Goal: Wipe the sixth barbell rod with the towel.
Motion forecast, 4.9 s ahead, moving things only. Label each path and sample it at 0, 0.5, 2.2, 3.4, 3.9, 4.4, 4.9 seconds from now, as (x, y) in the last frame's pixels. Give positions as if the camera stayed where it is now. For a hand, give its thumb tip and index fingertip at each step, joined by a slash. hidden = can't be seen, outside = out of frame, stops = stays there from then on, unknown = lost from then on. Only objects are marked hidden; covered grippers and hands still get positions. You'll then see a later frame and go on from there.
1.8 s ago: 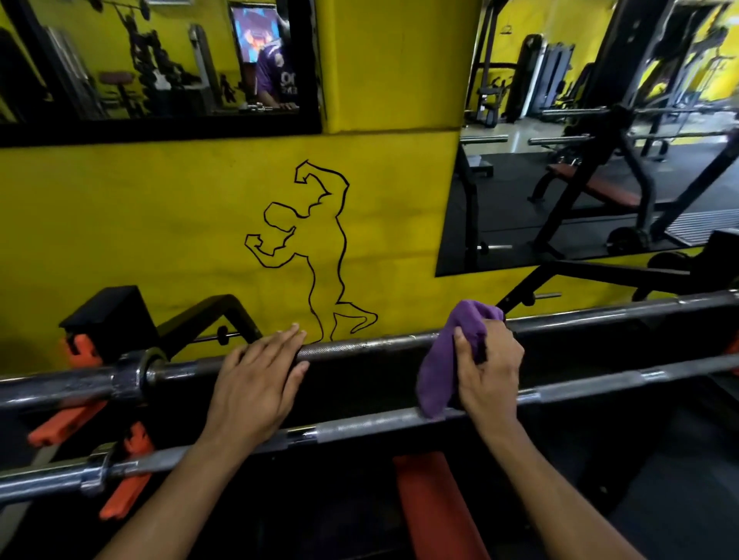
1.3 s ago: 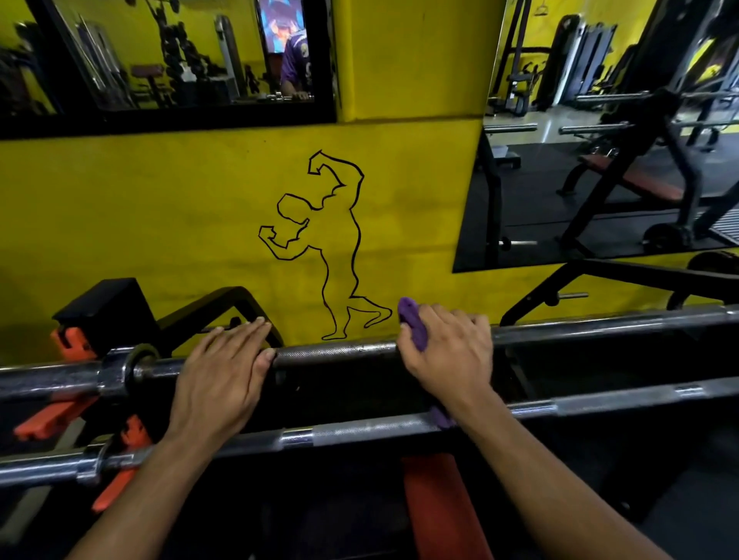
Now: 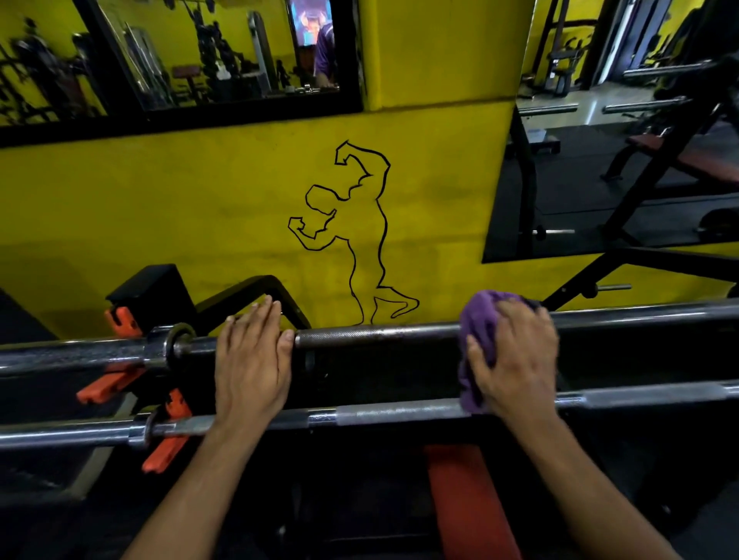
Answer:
purple towel: (482, 341) (403, 369) (443, 327) (368, 303) (272, 347) (346, 339) (227, 348)
left hand: (283, 329)/(272, 306) (259, 320)/(229, 302) (235, 325)/(199, 308) (167, 322)/(151, 294) (131, 328)/(125, 298) stops
right hand: (472, 333)/(487, 317) (398, 377)/(393, 343) (392, 315)/(397, 330) (352, 324)/(355, 302) (278, 363)/(256, 321) (347, 365)/(334, 320) (227, 372)/(219, 322)

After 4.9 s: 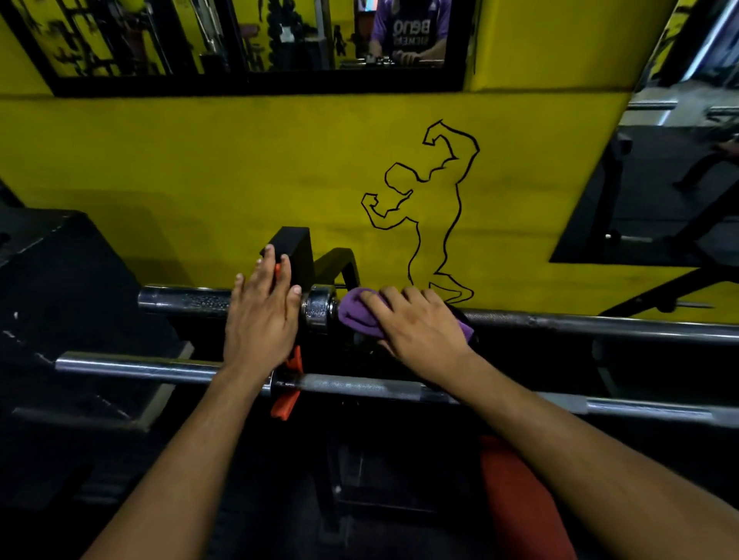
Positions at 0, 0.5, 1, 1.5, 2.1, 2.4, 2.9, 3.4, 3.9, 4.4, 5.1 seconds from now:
purple towel: (375, 315) (468, 321) (465, 419) (450, 322) (452, 312) (405, 323) (369, 345) (365, 307) (328, 337) (338, 358) (315, 306)
left hand: (295, 287)/(281, 257) (293, 287)/(278, 256) (296, 303)/(284, 265) (275, 318)/(293, 277) (258, 314)/(284, 276) (257, 314)/(286, 280) (225, 305)/(266, 286) (215, 307)/(258, 288) (219, 307)/(261, 288) (219, 307)/(261, 287) (228, 310)/(252, 287)
right hand: (373, 338)/(370, 290) (437, 329)/(454, 308) (492, 402)/(493, 390) (491, 320)/(455, 292) (488, 328)/(452, 308) (430, 317)/(424, 320) (373, 315)/(402, 309) (349, 289)/(349, 301) (332, 334)/(332, 330) (365, 332)/(360, 319) (298, 281)/(315, 281)

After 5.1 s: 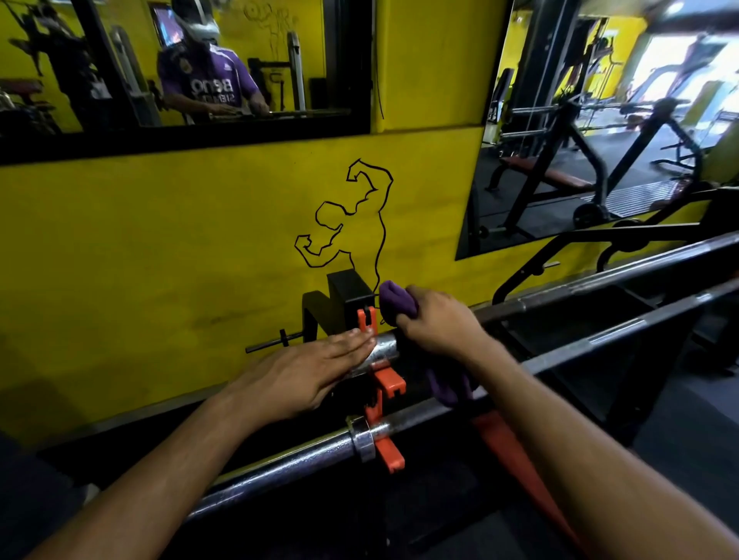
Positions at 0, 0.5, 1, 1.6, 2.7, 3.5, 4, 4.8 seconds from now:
purple towel: (421, 335) (421, 332) (432, 413) (427, 399) (389, 354) (382, 358) (379, 380) (277, 347)
left hand: (344, 372)/(375, 335) (342, 371)/(375, 335) (343, 367)/(373, 334) (344, 368)/(371, 334) (251, 403)/(280, 357) (251, 402)/(283, 360) (236, 375)/(278, 357) (369, 338)/(402, 342)
right hand: (396, 318)/(405, 314) (391, 318)/(399, 315) (447, 405)/(449, 372) (433, 350)/(425, 350) (360, 360)/(371, 321) (375, 369)/(380, 343) (385, 397)/(378, 375) (249, 361)/(276, 336)

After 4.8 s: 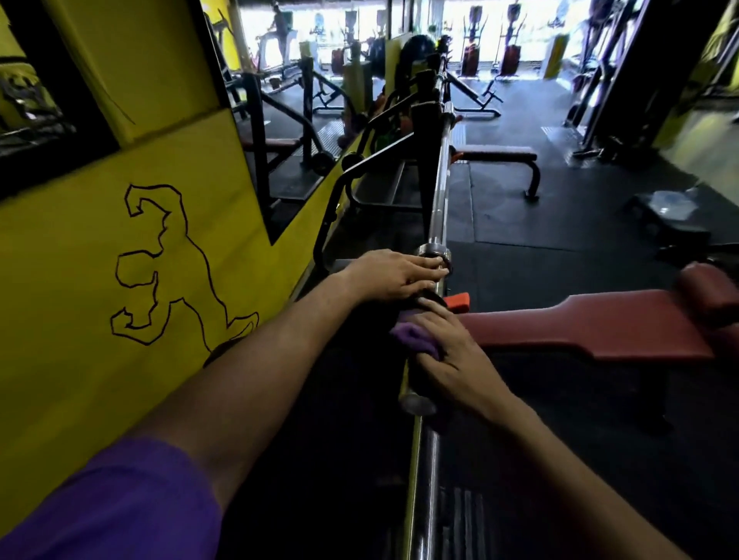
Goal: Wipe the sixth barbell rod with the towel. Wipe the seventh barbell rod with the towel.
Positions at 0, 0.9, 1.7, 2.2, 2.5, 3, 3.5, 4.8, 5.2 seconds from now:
purple towel: (417, 335) (417, 376) hidden hidden hidden (507, 420) (460, 343) (529, 338) (649, 364)
left hand: (435, 284)/(450, 271) (439, 280)/(456, 265) (438, 280)/(455, 263) (438, 280)/(454, 264) (437, 282)/(453, 267) (438, 280)/(443, 265) (442, 311)/(418, 261) (532, 321)/(509, 260) (656, 359)/(629, 325)

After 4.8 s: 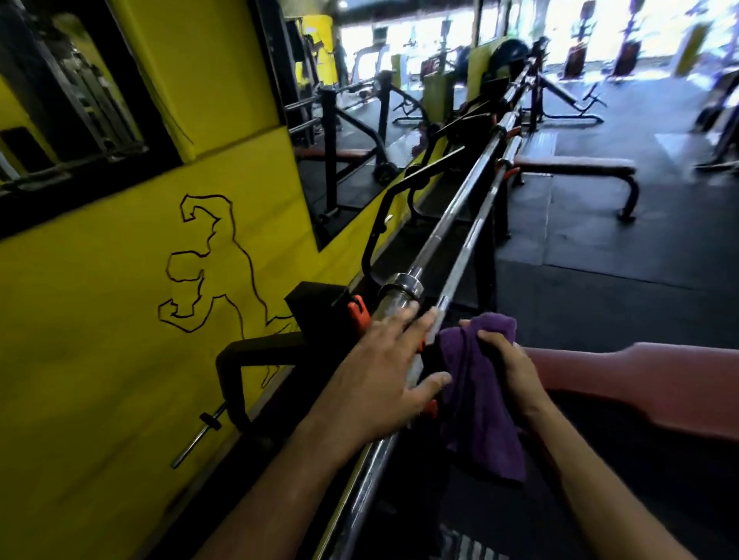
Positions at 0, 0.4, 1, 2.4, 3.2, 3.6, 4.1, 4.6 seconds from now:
purple towel: (479, 393) (604, 458) outside outside outside outside outside outside
left hand: (456, 376)/(442, 303) (612, 453)/(592, 401) outside outside outside outside outside outside
right hand: (476, 334)/(464, 330) (626, 430)/(623, 414) outside outside outside outside outside outside

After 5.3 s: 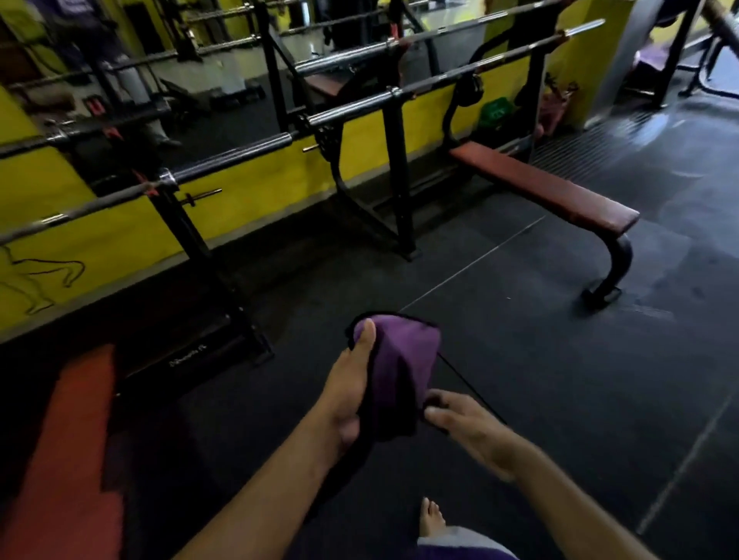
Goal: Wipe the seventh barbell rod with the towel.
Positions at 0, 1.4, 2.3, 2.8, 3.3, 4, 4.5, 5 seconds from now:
purple towel: (396, 369) (249, 214) (222, 133) (231, 149) (225, 133) (249, 138) (286, 147) (276, 135)
left hand: (380, 322)/(393, 339) (231, 217)/(235, 218) (201, 122)/(203, 116) (215, 150)/(215, 128) (210, 126)/(210, 121) (224, 128)/(228, 127) (228, 139)/(226, 127) (216, 162)/(223, 150)
right hand: (419, 408)/(409, 401) (254, 198)/(255, 190) (244, 121)/(232, 117) (250, 138)/(238, 143) (238, 133)/(233, 124) (252, 120)/(251, 128) (286, 120)/(286, 130) (271, 130)/(276, 131)

